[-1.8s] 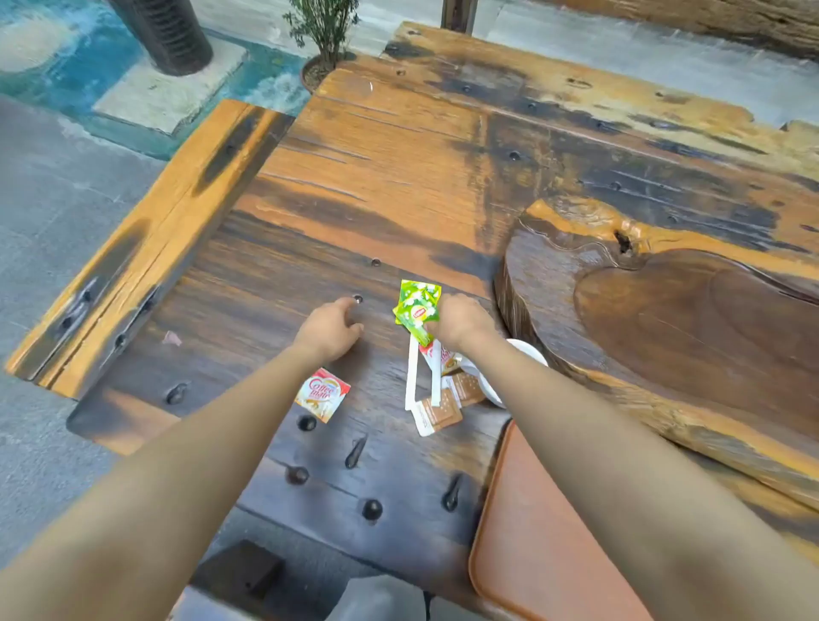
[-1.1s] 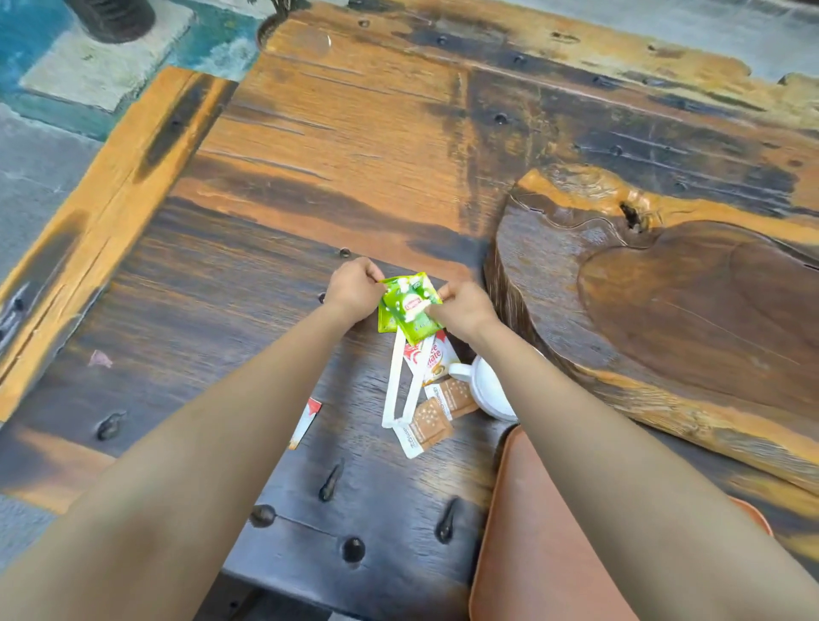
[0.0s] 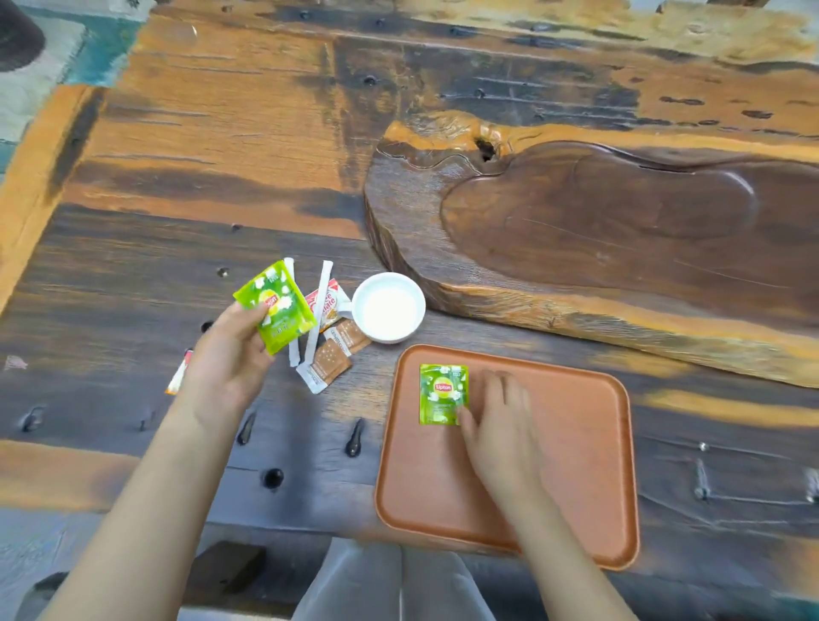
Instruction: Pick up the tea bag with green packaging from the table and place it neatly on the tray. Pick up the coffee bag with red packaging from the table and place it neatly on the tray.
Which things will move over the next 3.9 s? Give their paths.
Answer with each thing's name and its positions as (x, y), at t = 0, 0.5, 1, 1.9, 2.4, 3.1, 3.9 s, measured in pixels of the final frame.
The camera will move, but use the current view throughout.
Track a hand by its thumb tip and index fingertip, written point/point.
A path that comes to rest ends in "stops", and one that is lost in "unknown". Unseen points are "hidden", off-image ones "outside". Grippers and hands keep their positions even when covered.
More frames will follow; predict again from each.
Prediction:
green tea bag: (443, 393) (432, 384) (431, 367) (438, 379) stops
green tea bag: (275, 305) (356, 373) (463, 395) (482, 384) (485, 387) stops
red Coffee-mate packet: (180, 373) (180, 373) (180, 373) (180, 373) (180, 373) (180, 373) (214, 372)
left hand: (272, 306)/(285, 288) (352, 369)/(356, 351) (438, 392)/(441, 375) (438, 413)/(440, 392) (438, 414)/(441, 393) (298, 401)/(305, 386) (223, 382)/(187, 363)
right hand: (460, 407)/(479, 376) (421, 407)/(435, 362) (473, 420)/(471, 424) (462, 422)/(463, 383) (467, 418)/(466, 382) (394, 399)/(385, 391) (324, 287)/(331, 268)

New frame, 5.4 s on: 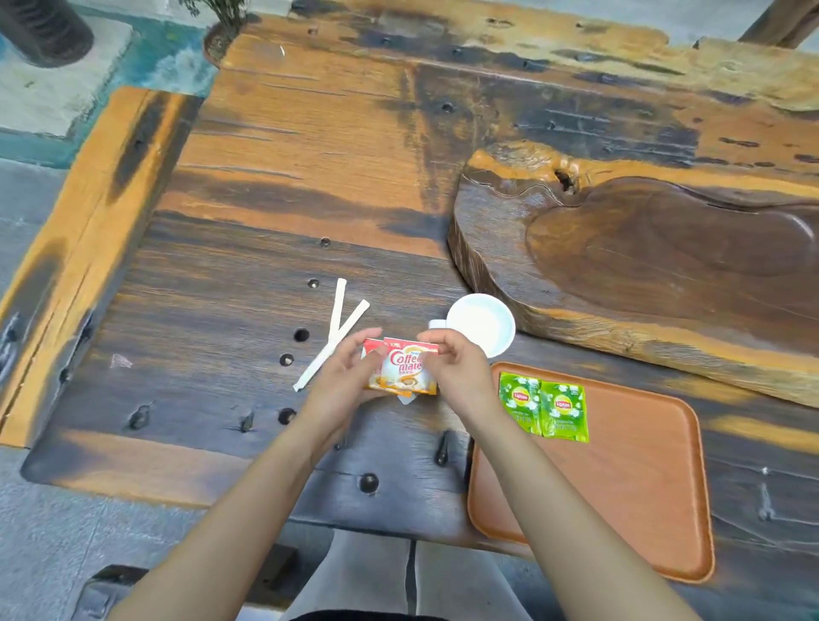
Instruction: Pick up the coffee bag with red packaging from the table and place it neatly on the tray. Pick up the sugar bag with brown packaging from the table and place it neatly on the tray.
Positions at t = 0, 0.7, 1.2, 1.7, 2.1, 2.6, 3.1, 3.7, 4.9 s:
red Coffee-mate packet: (379, 362) (441, 404) (457, 422) (468, 430) (574, 463) (568, 474) stops
red Coffee-mate packet: (409, 366) (534, 470) (521, 465) (517, 464) (532, 471) (522, 463) (523, 464) (520, 461) hidden
brown sugar packet: (407, 397) (407, 397) (407, 397) (407, 397) (407, 397) (407, 397) (407, 397) (407, 397) (419, 377)
left hand: (388, 355)/(387, 332) (445, 397)/(443, 367) (459, 414)/(460, 386) (469, 423)/(467, 392) (532, 449)/(529, 413) (515, 486)/(519, 462) (516, 483)/(518, 459) (513, 483)/(517, 460) (416, 396)/(403, 367)
right hand: (424, 359)/(416, 339) (547, 474)/(551, 478) (525, 489)/(526, 456) (512, 477)/(520, 451) (583, 470)/(590, 476) (584, 477)/(585, 478) (580, 479)/(582, 470) (555, 488)/(560, 465) (474, 413)/(464, 393)

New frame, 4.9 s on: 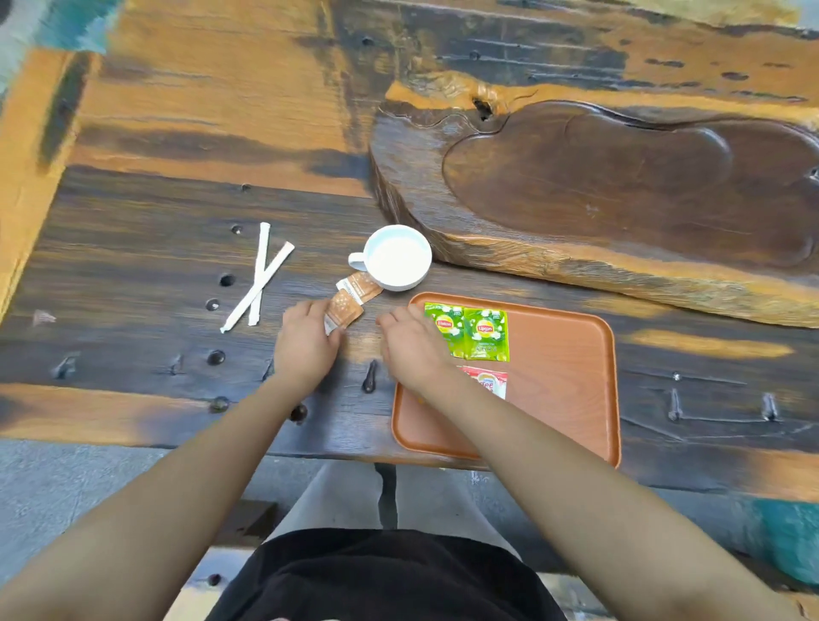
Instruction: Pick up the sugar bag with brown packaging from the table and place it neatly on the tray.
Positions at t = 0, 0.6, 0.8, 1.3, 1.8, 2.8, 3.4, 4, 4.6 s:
brown sugar packet: (340, 311) (286, 318) (279, 327) (289, 336) (306, 343) (380, 363) (423, 392) (500, 435) (482, 434)
brown sugar packet: (360, 287) (336, 311) (328, 332) (328, 352) (420, 385) (433, 427) (433, 430) (444, 427) (443, 426)
left hand: (338, 329)/(326, 303) (296, 313)/(288, 322) (281, 330)/(280, 323) (288, 339)/(296, 338) (303, 347)/(312, 345) (376, 363)/(386, 366) (422, 386)/(433, 385) (428, 437)/(440, 421) (433, 431)/(444, 416)
right hand: (390, 338)/(383, 321) (349, 342)/(334, 308) (350, 337)/(330, 304) (345, 350)/(353, 326) (425, 386)/(420, 391) (443, 437)/(433, 420) (441, 419)/(435, 407) (502, 431)/(503, 436) (494, 429)/(510, 421)

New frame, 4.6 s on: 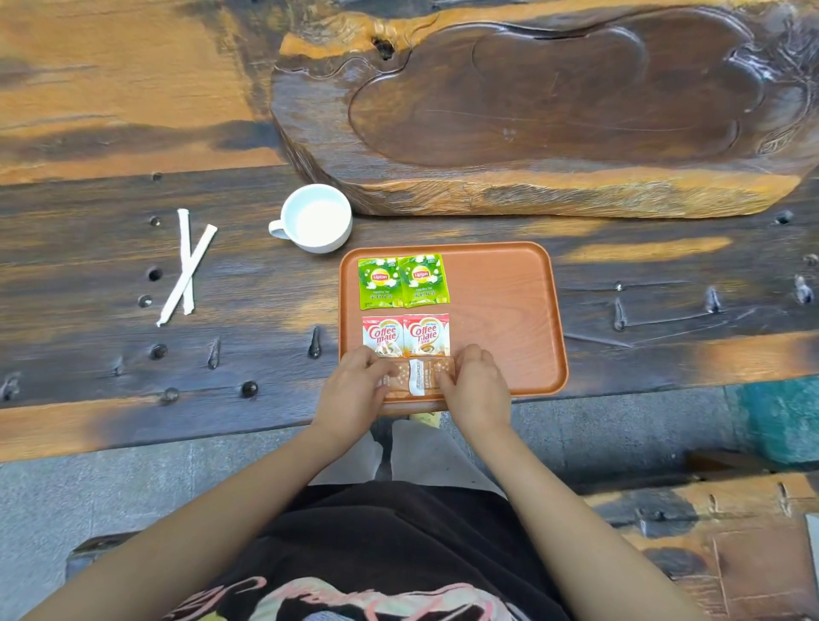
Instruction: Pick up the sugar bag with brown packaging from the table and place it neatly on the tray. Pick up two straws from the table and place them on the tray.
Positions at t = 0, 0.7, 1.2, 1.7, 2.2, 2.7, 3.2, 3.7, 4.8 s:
paper-wrapped straw: (186, 261) (186, 261) (186, 261) (186, 261) (172, 248) (188, 252) (279, 251) (390, 265) (519, 292)
paper-wrapped straw: (187, 274) (187, 274) (187, 274) (195, 268) (147, 261) (152, 260) (253, 219) (369, 203) (416, 243)
left hand: (383, 383)/(393, 366) (381, 383)/(390, 366) (228, 313)/(230, 300) (174, 306)/(159, 298) (155, 302)/(147, 301) (169, 302)/(159, 298) (272, 254)/(266, 250) (379, 257)/(378, 257) (441, 284)/(442, 281)
right hand: (443, 370)/(459, 360) (423, 381)/(415, 364) (327, 301)/(337, 308) (234, 281)/(242, 281) (193, 281)/(203, 266) (219, 284)/(241, 276) (311, 256)/(303, 252) (394, 265)/(398, 279) (501, 306)/(490, 303)

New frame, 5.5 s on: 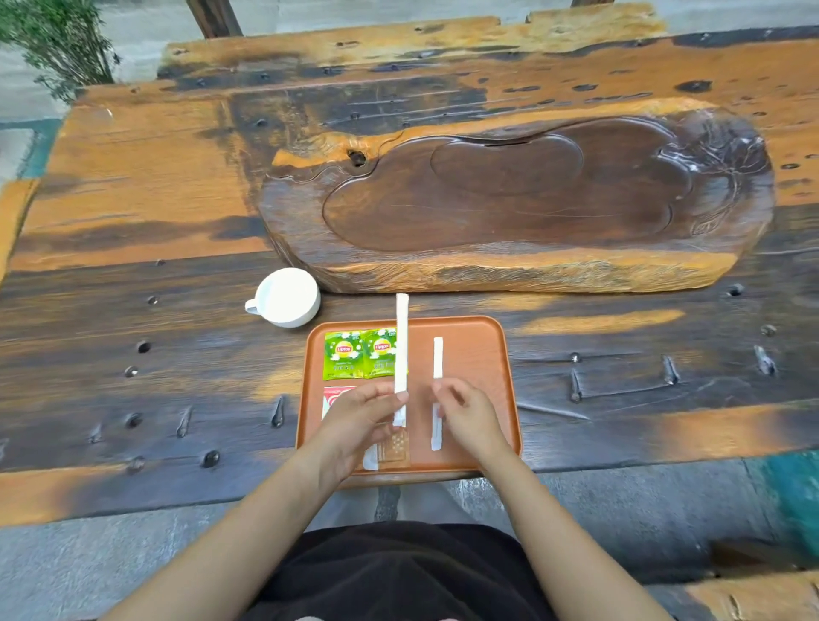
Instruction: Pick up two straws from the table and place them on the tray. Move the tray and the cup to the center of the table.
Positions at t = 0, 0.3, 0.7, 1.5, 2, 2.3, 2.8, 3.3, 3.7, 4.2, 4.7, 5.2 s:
paper-wrapped straw: (438, 393) (481, 198) stops
paper-wrapped straw: (401, 359) (462, 362) (472, 386) (471, 390) (513, 197) stops
orange-brown plastic tray: (408, 394) (408, 394) (408, 394) (408, 394) (405, 395) (406, 395) (437, 372) (453, 227) (459, 206) (463, 206) (461, 198) (461, 198)
left hand: (411, 397)/(412, 392) (462, 422)/(469, 412) (337, 395)/(347, 387) (303, 411)/(306, 404) (303, 412)/(307, 405) (302, 416)/(312, 405) (320, 398)/(326, 384) (342, 245)/(348, 237) (358, 223)/(362, 218) (367, 217)/(371, 210) (278, 240)/(279, 234) (255, 294)/(264, 297)
right hand: (433, 387)/(423, 390) (461, 369)/(441, 362) (474, 386)/(475, 391) (477, 385)/(479, 386) (493, 374)/(496, 375) (509, 385)/(510, 381) (553, 369)/(544, 351) (559, 227)/(554, 211) (549, 196)/(547, 189) (557, 193)/(555, 189) (501, 221)/(498, 210) (372, 350)/(383, 320)

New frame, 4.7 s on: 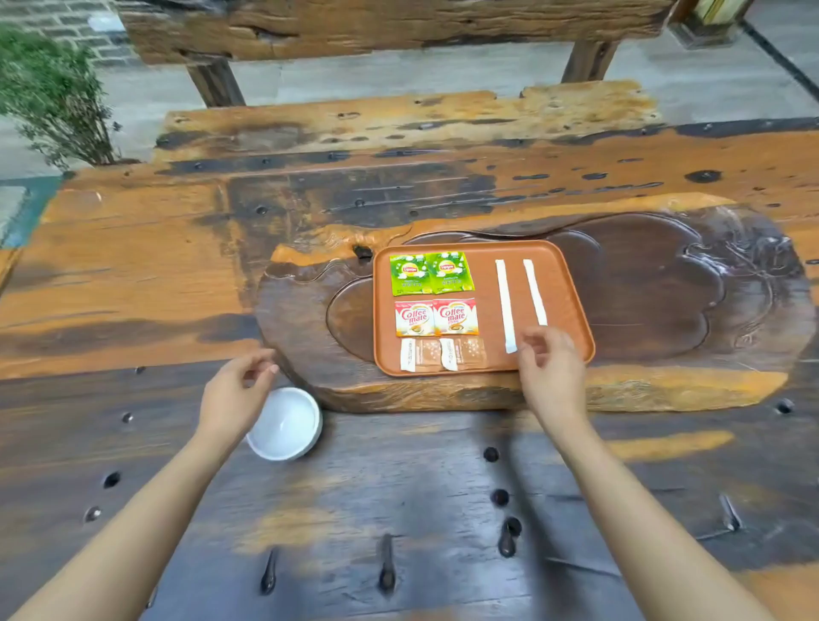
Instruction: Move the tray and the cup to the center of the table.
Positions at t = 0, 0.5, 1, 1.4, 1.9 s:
white cup: (284, 424) (284, 424) (265, 412) (309, 323) (339, 304)
left hand: (274, 366)/(275, 354) (244, 421)/(255, 419) (223, 417)/(230, 422) (270, 319)/(274, 324) (303, 298)/(307, 302)
right hand: (529, 346)/(523, 330) (380, 485)/(392, 442) stops

